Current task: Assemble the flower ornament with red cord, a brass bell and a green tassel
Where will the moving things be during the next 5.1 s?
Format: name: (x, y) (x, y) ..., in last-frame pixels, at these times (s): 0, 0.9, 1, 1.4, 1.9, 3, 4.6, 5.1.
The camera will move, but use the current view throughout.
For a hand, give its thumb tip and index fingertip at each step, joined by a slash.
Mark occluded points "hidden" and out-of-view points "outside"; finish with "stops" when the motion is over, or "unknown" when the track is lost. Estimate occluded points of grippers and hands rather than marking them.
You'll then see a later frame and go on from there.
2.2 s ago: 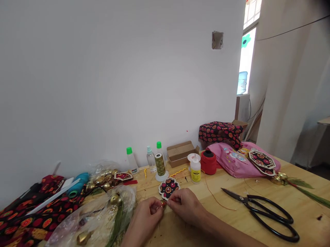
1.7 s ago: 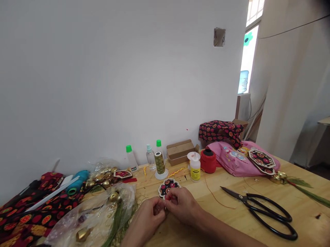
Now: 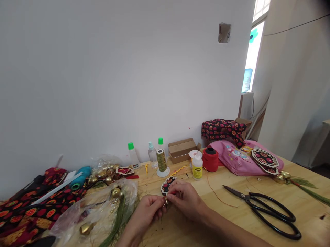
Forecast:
flower-shaped fabric ornament: (171, 186) (171, 186) (171, 186) (171, 186) (171, 186) (178, 183) (173, 177) (174, 177)
short red cord: (166, 198) (167, 198) (167, 198) (168, 198) (169, 199) hidden (178, 201) (177, 200)
left hand: (168, 196)/(165, 212) (169, 197)/(165, 213) (168, 196)/(166, 210) (169, 198)/(165, 207) (170, 210)/(170, 210) (171, 201)/(171, 208) unknown
right hand: (169, 196)/(167, 200) (167, 193)/(171, 198) (167, 197)/(169, 202) (170, 211)/(166, 214) (172, 200)/(171, 203) (180, 203)/(181, 205) (173, 194)/(169, 199) (175, 192)/(169, 196)

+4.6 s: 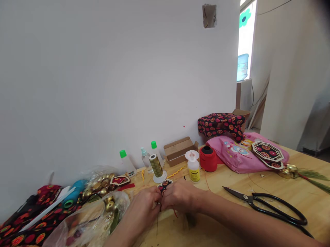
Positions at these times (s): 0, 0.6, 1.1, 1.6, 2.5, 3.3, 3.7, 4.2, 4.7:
flower-shaped fabric ornament: (166, 186) (167, 186) (164, 186) (164, 185) (168, 195) (166, 196) (164, 194) (165, 189) (165, 188)
short red cord: (174, 211) (173, 211) (169, 203) (166, 199) (163, 193) (166, 193) (161, 198) hidden hidden
right hand: (168, 205)/(164, 211) (170, 201)/(165, 207) (167, 200)/(162, 199) (166, 201)/(160, 199) (163, 198)/(159, 194) (163, 196)/(158, 195) (163, 193)/(159, 190) (164, 210)/(159, 204) (164, 208)/(161, 198)

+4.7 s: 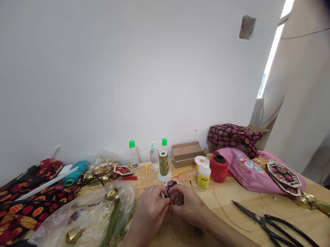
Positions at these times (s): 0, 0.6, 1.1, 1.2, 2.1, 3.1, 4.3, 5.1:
left hand: (165, 201)/(171, 203) (165, 200)/(166, 208) (167, 205)/(171, 209) (168, 206)/(172, 211) (174, 208)/(177, 211) (171, 210)/(174, 210) stops
right hand: (170, 208)/(166, 197) (172, 207)/(168, 198) (175, 205)/(171, 198) (176, 205)/(172, 198) (179, 208)/(174, 208) (180, 208)/(175, 205) (179, 208)/(177, 213) (178, 211)/(176, 211)

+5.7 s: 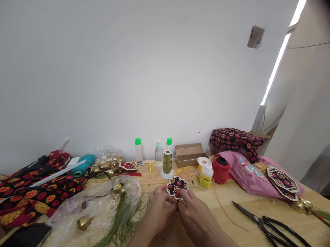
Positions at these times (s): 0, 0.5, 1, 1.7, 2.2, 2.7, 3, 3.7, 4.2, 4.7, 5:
short red cord: hidden hidden hidden hidden (182, 203) (183, 204) (183, 203) (183, 201) (193, 223) (199, 228) (200, 230)
right hand: (179, 206)/(178, 207) (183, 204)/(178, 210) (184, 202)/(181, 206) (185, 203)/(182, 206) (185, 202)/(186, 207) (189, 210)/(181, 204) (184, 202)/(183, 206) (183, 194)/(183, 194) (196, 210)/(196, 208) (189, 216)/(189, 215) (189, 218)/(188, 218)

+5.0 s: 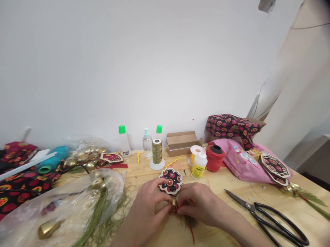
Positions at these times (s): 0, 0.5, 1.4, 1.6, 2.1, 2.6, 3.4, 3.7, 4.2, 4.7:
small brass bell: (173, 204) (173, 203) (173, 202) (173, 203) (172, 204) (171, 208) (169, 210) (169, 209) (171, 210) hidden
short red cord: (190, 226) (190, 226) (190, 227) (191, 228) (194, 225) (173, 211) (167, 211) (170, 209) (168, 212) (171, 205)
left hand: (169, 204)/(174, 205) (170, 212)/(176, 206) (170, 212)/(175, 217) (167, 212)/(172, 219) (166, 209)/(172, 214) (161, 218)/(166, 222) (161, 217)/(165, 227) (160, 219)/(164, 224) (161, 216)/(166, 221) (170, 206)/(173, 212)
right hand: (178, 213)/(178, 212) (180, 211)/(179, 212) (180, 211)/(178, 212) (182, 211)/(180, 214) (183, 209)/(178, 211) (180, 206)/(178, 211) (176, 217)/(174, 214) (178, 209)/(178, 214) (184, 219)/(181, 228) (178, 209)/(175, 215)

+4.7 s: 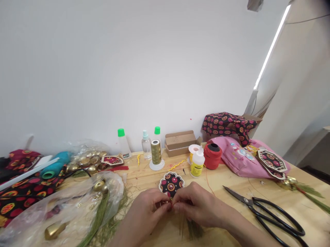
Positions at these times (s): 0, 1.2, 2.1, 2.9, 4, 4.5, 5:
small brass bell: hidden hidden hidden (174, 200) (166, 195) (166, 197) (166, 193)
short red cord: (171, 203) (169, 197) (171, 200) (173, 195) (166, 191) (168, 194) (164, 206)
left hand: (169, 204)/(173, 210) (167, 200)/(174, 206) (170, 202)/(169, 210) (170, 201)/(176, 205) (161, 192)/(165, 197) (161, 195)/(166, 200) (164, 195)/(163, 199)
right hand: (177, 206)/(174, 212) (170, 195)/(172, 199) (173, 198)/(173, 210) (176, 187)/(176, 196) (175, 189)/(176, 198) (176, 188)/(174, 198) (168, 216)/(167, 233)

